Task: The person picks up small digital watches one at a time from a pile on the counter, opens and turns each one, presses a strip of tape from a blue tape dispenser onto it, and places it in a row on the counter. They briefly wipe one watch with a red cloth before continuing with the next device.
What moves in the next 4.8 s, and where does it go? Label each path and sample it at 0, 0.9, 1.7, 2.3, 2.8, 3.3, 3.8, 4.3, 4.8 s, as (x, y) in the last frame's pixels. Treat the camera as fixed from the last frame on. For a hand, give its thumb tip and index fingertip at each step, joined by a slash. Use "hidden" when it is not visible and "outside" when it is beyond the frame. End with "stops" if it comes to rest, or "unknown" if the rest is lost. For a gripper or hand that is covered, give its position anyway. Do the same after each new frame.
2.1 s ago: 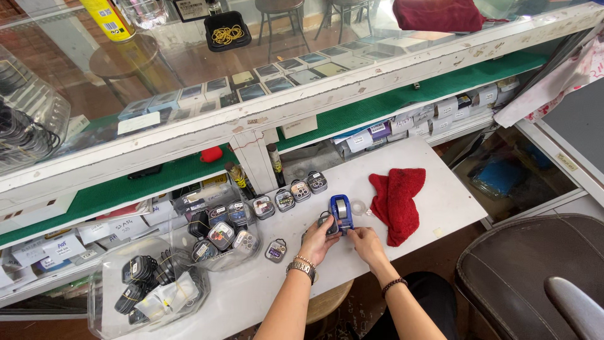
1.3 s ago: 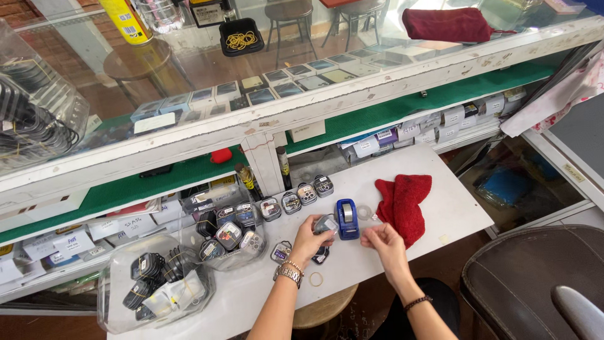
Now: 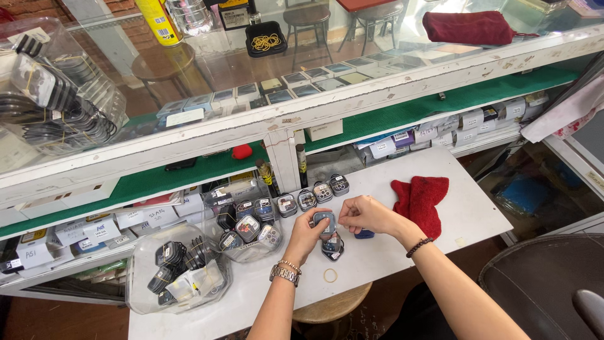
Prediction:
small gray-backed plastic case: (324, 222) (323, 221) (317, 219) (307, 214) (329, 243) stops
left hand: (329, 220)/(333, 213) (333, 219)/(331, 213) (315, 208)/(317, 206) (314, 206)/(311, 205) (306, 223)/(302, 218) (330, 235)/(325, 224) (358, 241)/(354, 232) (359, 239)/(353, 233) (349, 234)/(347, 222)
right hand: (340, 222)/(343, 223) (337, 219)/(340, 220) (339, 218)/(337, 205) (322, 219)/(315, 233) (335, 234)/(330, 229) (357, 219)/(357, 215) (361, 220)/(364, 227) (365, 237)/(364, 244) (363, 239)/(364, 246)

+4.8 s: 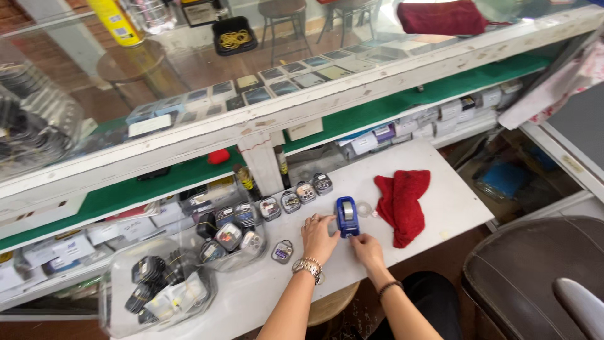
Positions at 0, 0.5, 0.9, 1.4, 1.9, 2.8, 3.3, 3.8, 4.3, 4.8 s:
small clear case with white label: (282, 251) (277, 245) (293, 225) (295, 221) (292, 222) (292, 222) (285, 218) (294, 216) (311, 228) (328, 224)
left hand: (335, 232)/(332, 220) (286, 250)/(285, 232) (289, 218)/(291, 209) (295, 214)/(299, 201) (294, 215)/(296, 201) (302, 217)/(297, 203) (295, 210)/(284, 203) (298, 213)/(295, 204) (320, 224)/(312, 213) (341, 237)/(339, 227)
right hand: (350, 235)/(351, 242) (316, 231)/(315, 229) (312, 223)/(312, 226) (313, 224)/(314, 219) (311, 223)/(316, 213) (311, 224)/(315, 213) (310, 237)/(300, 214) (304, 227)/(301, 212) (329, 242)/(325, 248) (345, 219)/(350, 221)

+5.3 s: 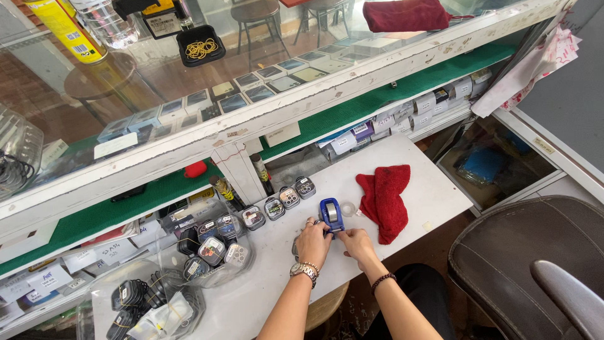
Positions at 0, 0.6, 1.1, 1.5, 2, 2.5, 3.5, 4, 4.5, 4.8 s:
small clear case with white label: (313, 227) (313, 227) (290, 222) (282, 225) (282, 222) (281, 221) (273, 220) (281, 208) (305, 235) (305, 239)
left hand: (331, 236)/(326, 230) (325, 231)/(323, 220) (295, 223)/(293, 215) (282, 221)/(285, 210) (283, 217)/(283, 207) (290, 216)/(283, 205) (279, 213)/(272, 209) (285, 202)/(282, 196) (296, 232)/(286, 225) (305, 236)/(291, 229)
right hand: (338, 230)/(338, 236) (336, 233)/(334, 236) (301, 208)/(297, 199) (297, 220)/(286, 199) (295, 220)/(284, 196) (295, 221)/(283, 186) (288, 230)/(283, 211) (296, 212)/(292, 223) (303, 230)/(297, 225) (310, 231)/(316, 231)

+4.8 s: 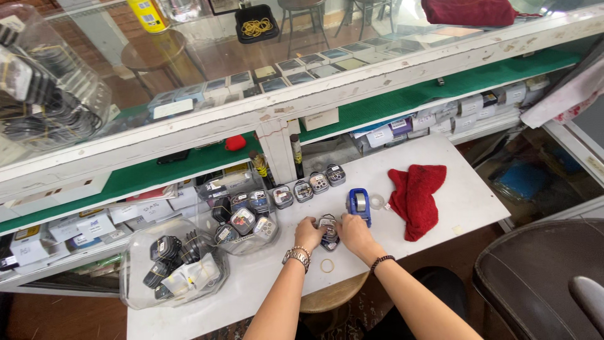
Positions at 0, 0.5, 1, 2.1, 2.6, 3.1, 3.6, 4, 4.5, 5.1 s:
small clear case with white label: (328, 228) (325, 233) (323, 225) (319, 218) (301, 205) (306, 194) (316, 201) (299, 195) (323, 208) (314, 213)
stack of small dark cases: (329, 241) (325, 242) (323, 232) (320, 226) (303, 212) (308, 201) (317, 208) (301, 202) (325, 212) (315, 220)
yellow rubber band: (327, 265) (327, 265) (327, 265) (327, 265) (326, 268) (318, 181) (326, 187) hidden hidden hidden
left hand: (329, 225)/(315, 216) (329, 236)/(326, 230) (322, 235)/(316, 211) (316, 223)/(316, 212) (298, 206)/(298, 200) (299, 196)/(307, 190) (316, 202)/(312, 190) (295, 193)/(299, 190) (320, 211)/(315, 201) (307, 216)/(298, 213)
right hand: (334, 221)/(341, 222) (339, 232)/(336, 233) (327, 236)/(328, 217) (325, 224)/(324, 217) (325, 258)/(326, 255) (325, 190)/(322, 182) (332, 173)/(320, 175) (319, 200)/(319, 199) (330, 216)/(323, 211) (315, 211)/(318, 208)

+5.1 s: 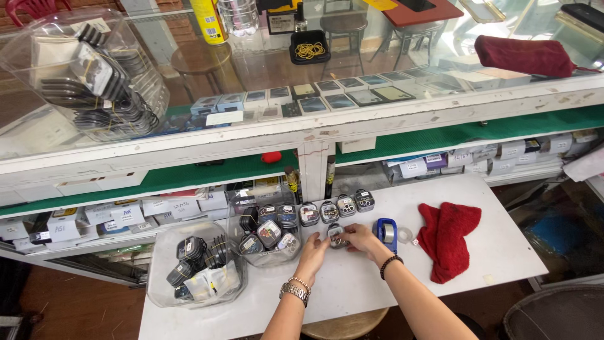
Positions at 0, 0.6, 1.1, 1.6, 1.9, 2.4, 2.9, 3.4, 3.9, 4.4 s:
small clear case with white label: (337, 236) (320, 231) stops
stack of small dark cases: (337, 243) (320, 237) stops
small black-rimmed case with white label: (269, 233) (269, 233) (272, 228) (278, 205) (311, 217) (332, 236) (331, 252) (329, 257) (326, 254) (364, 247)
thin yellow rubber band: hidden hidden hidden hidden hidden (337, 233) (347, 242) stops
left hand: (328, 238)/(318, 232) (325, 241)/(324, 244) (279, 212)/(272, 209) (290, 209)/(281, 202) (304, 199)/(314, 201) (328, 220)/(333, 225) (330, 243)/(321, 243) (331, 253)/(318, 250) (325, 254)/(317, 250) (373, 247)/(370, 245)
right hand: (337, 233)/(340, 231) (319, 230)/(326, 225) (316, 212)/(313, 210) (314, 210)/(312, 203) (317, 217)/(319, 209) (336, 241)/(342, 238) (349, 243)/(350, 242) (351, 242)/(353, 241) (333, 254)/(335, 249) (389, 241)/(390, 244)

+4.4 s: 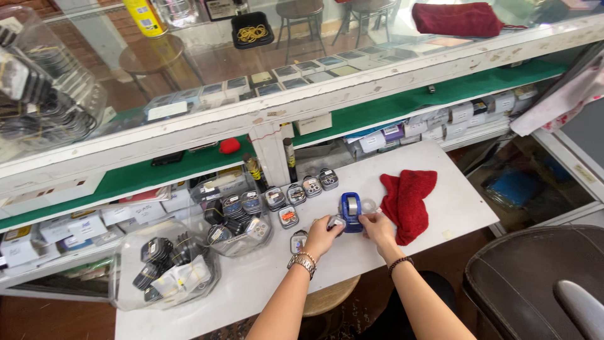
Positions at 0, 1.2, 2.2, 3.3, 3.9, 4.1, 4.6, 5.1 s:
small black-rimmed case with white label: (335, 224) (340, 226) (329, 223) (317, 217) (316, 218) (317, 218) (309, 221) (313, 224)
left hand: (343, 223)/(341, 221) (347, 220)/(350, 218) (334, 219)/(336, 219) (329, 217)/(324, 208) (326, 218)/(322, 209) (323, 216)/(322, 210) (316, 218)/(307, 215) (318, 223)/(316, 222)
right hand: (359, 215)/(361, 218) (358, 226)/(357, 232) (361, 224)/(358, 227) (333, 223)/(326, 189) (335, 226)/(326, 186) (335, 224)/(327, 190) (323, 234)/(322, 218) (323, 237)/(315, 244)

